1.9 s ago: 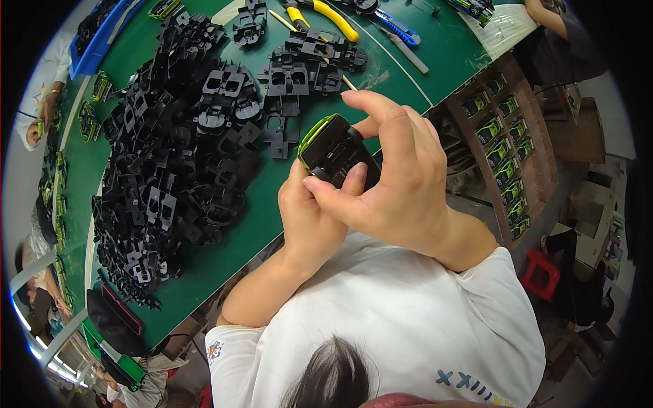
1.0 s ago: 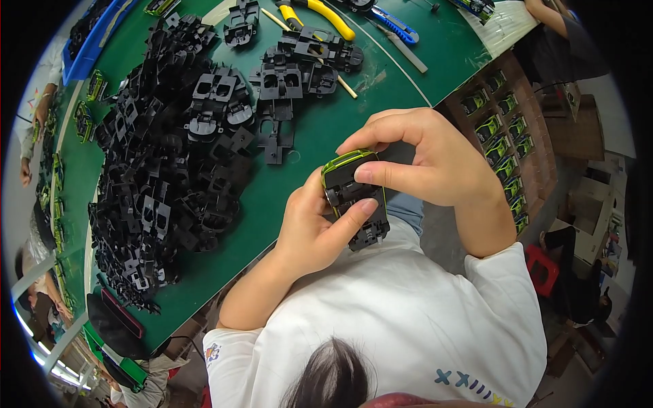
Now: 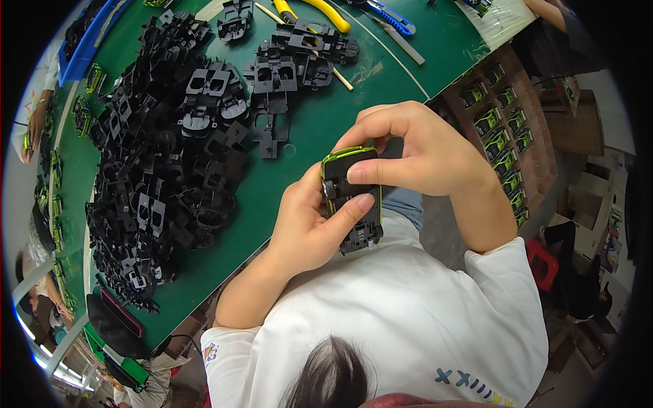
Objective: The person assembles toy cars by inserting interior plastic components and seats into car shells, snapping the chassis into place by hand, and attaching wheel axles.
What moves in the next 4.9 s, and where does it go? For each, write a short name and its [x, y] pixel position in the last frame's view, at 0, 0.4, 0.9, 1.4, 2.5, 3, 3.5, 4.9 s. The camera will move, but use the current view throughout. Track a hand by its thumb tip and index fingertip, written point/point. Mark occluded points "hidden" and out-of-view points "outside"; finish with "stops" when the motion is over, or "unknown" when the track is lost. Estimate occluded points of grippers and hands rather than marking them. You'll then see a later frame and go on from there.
green and black toy car: [352, 199] [347, 198] [347, 197] [336, 183] [296, 159] [290, 140] outside outside
left hand: [364, 197]/[356, 164] [361, 192]/[355, 160] [359, 187]/[353, 157] [331, 178]/[334, 150] [282, 150]/[286, 125] [276, 132]/[275, 118] [260, 173]/[230, 116] [290, 195]/[290, 178]
right hand: [355, 178]/[339, 159] [348, 173]/[338, 155] [344, 163]/[334, 146] [488, 167]/[388, 109] [463, 208]/[402, 160] [313, 183]/[320, 144] [341, 17]/outside unknown

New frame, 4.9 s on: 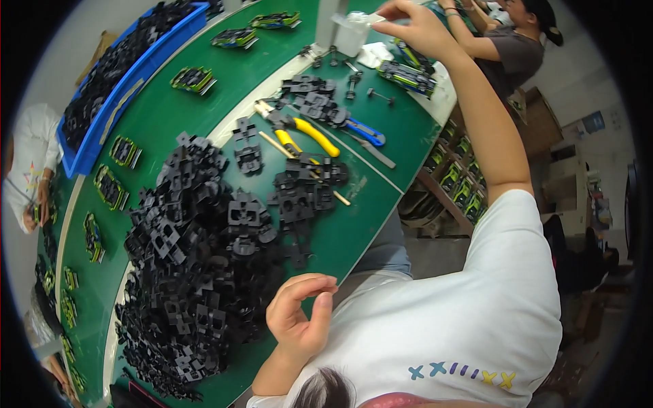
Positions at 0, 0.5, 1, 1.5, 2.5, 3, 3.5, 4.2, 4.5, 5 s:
green toy car shell with black interior: [406, 80] [402, 79] [374, 209] [349, 235] [350, 236] [344, 235] [347, 232] [350, 233] [348, 232] [352, 222]
black toy car chassis plate: [407, 73] [400, 73] [373, 205] [349, 234] [355, 236] [353, 239] [408, 124] [399, 129] stops
axle with two black wheels: hidden hidden hidden [369, 217] [371, 217] [366, 216] [370, 211] [380, 213] [409, 174] [406, 116]
axle with two black wheels: hidden hidden hidden [331, 253] [334, 254] [326, 258] [332, 250] [332, 248] [330, 254] [373, 241]
left hand: [322, 290]/[321, 280] [327, 274]/[328, 268] [350, 262]/[320, 234] [333, 262]/[317, 224] [341, 260]/[305, 223] [337, 265]/[294, 225] [343, 257]/[298, 223] [345, 258]/[302, 222] [346, 259]/[309, 233] [369, 250]/[374, 220]
right hand: [373, 31]/[380, 15] [401, 90]/[414, 73] [396, 210]/[398, 170] [383, 237]/[378, 181] [386, 219]/[392, 194] [383, 214]/[396, 188] [435, 115]/[442, 113] [385, 238]/[364, 192] [409, 197]/[404, 152] [374, 249]/[362, 215]

